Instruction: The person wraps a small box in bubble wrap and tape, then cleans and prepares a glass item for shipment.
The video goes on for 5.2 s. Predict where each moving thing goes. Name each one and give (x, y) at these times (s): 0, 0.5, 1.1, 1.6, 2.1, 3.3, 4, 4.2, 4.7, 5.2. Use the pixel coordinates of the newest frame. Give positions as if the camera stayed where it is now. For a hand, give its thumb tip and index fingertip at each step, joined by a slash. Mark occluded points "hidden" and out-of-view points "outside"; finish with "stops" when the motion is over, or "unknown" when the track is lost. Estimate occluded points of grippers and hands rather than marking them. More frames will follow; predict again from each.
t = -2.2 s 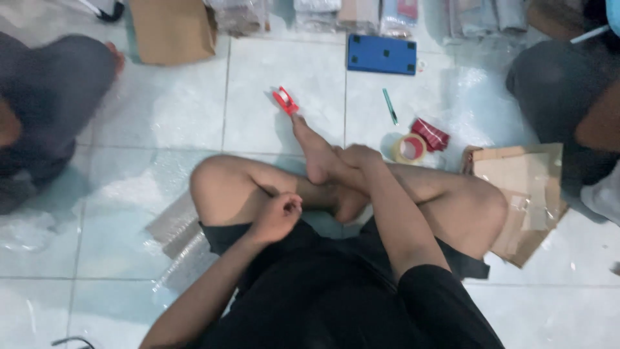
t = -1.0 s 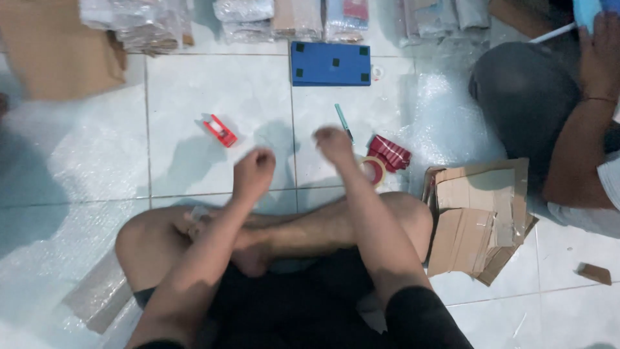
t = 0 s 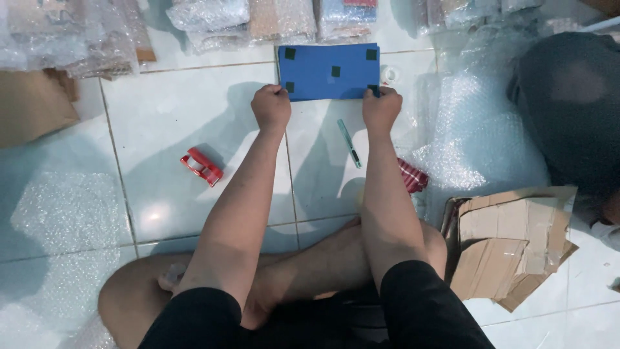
blue-backed rectangular mirror: (329, 72) (325, 96) (300, 197) (292, 199) (283, 193) (295, 177) (334, 124) (331, 119) (338, 104) (338, 104)
clear bubble wrap sheet: (477, 134) (477, 134) (477, 134) (477, 134) (477, 134) (477, 134) (477, 134) (477, 134) (486, 155) (502, 180)
left hand: (282, 89)/(281, 87) (276, 121)/(274, 118) (260, 207)/(259, 204) (249, 213)/(248, 210) (256, 218)/(249, 218) (262, 211)/(253, 202) (304, 156)/(297, 148) (299, 157)/(299, 154) (397, 192)/(389, 177) (462, 240)/(460, 198)
right hand: (368, 92)/(379, 89) (369, 111)/(373, 109) (343, 204)/(355, 206) (335, 201)/(347, 204) (330, 192)/(337, 195) (338, 184)/(344, 176) (370, 136)/(379, 129) (377, 138)/(381, 126) (450, 198)/(460, 174) (513, 220)/(521, 213)

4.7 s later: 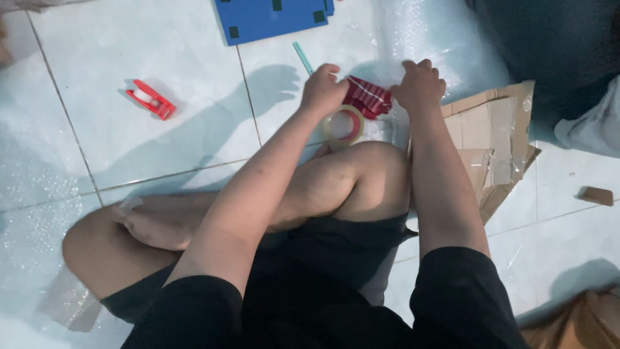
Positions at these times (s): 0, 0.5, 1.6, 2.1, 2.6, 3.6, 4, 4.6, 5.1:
blue-backed rectangular mirror: (272, 12) (272, 12) (272, 12) (272, 12) (272, 12) (272, 12) outside outside (277, 81)
clear bubble wrap sheet: (431, 44) (461, 59) (295, 139) (236, 98) (227, 88) stops
left hand: (344, 84)/(336, 72) (407, 122)/(403, 80) (218, 126)/(210, 129) (191, 111)/(185, 114) (238, 154)/(225, 115) (205, 18)/(191, 3) (212, 7)/(214, 19) outside (239, 129)/(190, 91)
right hand: (398, 91)/(406, 65) (452, 91)/(458, 83) (351, 71)/(355, 56) (278, 71)/(297, 58) (259, 97)/(269, 61) (305, 0)/outside outside/(318, 9) outside (317, 68)/(316, 62)

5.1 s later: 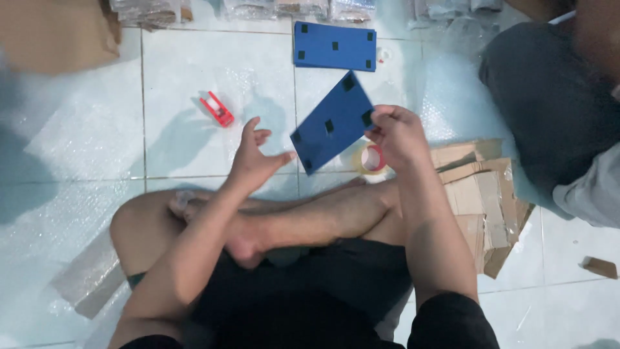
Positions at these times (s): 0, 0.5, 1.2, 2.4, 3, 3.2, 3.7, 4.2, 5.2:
blue-backed rectangular mirror: (334, 122) (315, 125) (268, 124) (266, 126) (260, 147) (266, 173) (244, 146) (250, 143) (259, 138)
red plaid cloth: hidden hidden (383, 128) (258, 148) (258, 179) (285, 131) (263, 172) (254, 179) (253, 179)
left hand: (294, 158)/(256, 121) (321, 175)/(290, 114) (275, 130)/(268, 124) (230, 108)/(277, 133) (220, 138)/(249, 161) (243, 147)/(278, 162) (229, 137)/(257, 151) (224, 138)/(263, 159) (258, 148)/(266, 150)
right hand: (375, 114)/(373, 110) (360, 122)/(358, 118) (394, 129)/(398, 120) (267, 167)/(258, 165) (267, 197)/(261, 194) (282, 153)/(283, 144) (270, 198)/(261, 181) (259, 205)/(251, 183) (252, 214)/(247, 185)

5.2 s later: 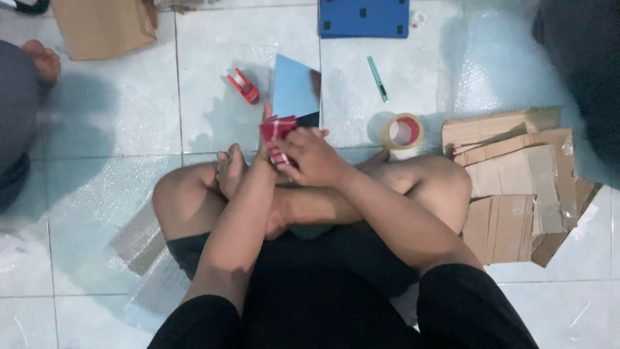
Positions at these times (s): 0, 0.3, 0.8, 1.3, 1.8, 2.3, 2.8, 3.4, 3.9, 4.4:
blue-backed rectangular mirror: (295, 100) (301, 124) (294, 101) (297, 108) (296, 111) (290, 100) (301, 105) (296, 119) (304, 129) (296, 113)
red plaid cloth: (277, 135) (329, 80) (314, 80) (318, 85) (311, 91) (300, 106) (280, 138) (309, 105) (327, 94) (304, 121)
left hand: (285, 106)/(297, 110) (281, 101)/(299, 107) (262, 91)/(292, 100) (261, 88)/(306, 99) (276, 99)/(307, 106) (284, 79)/(295, 88) (283, 94)/(317, 109) (279, 103)/(311, 109) (286, 103)/(317, 110) (270, 104)/(302, 106)
right hand: (276, 168)/(273, 142) (321, 98)/(330, 77) (312, 103)/(310, 81) (315, 103)/(315, 85) (305, 115)/(308, 95) (297, 126)/(300, 112) (279, 158)/(276, 133) (301, 119)/(302, 106) (323, 104)/(330, 91) (297, 141)/(298, 126)

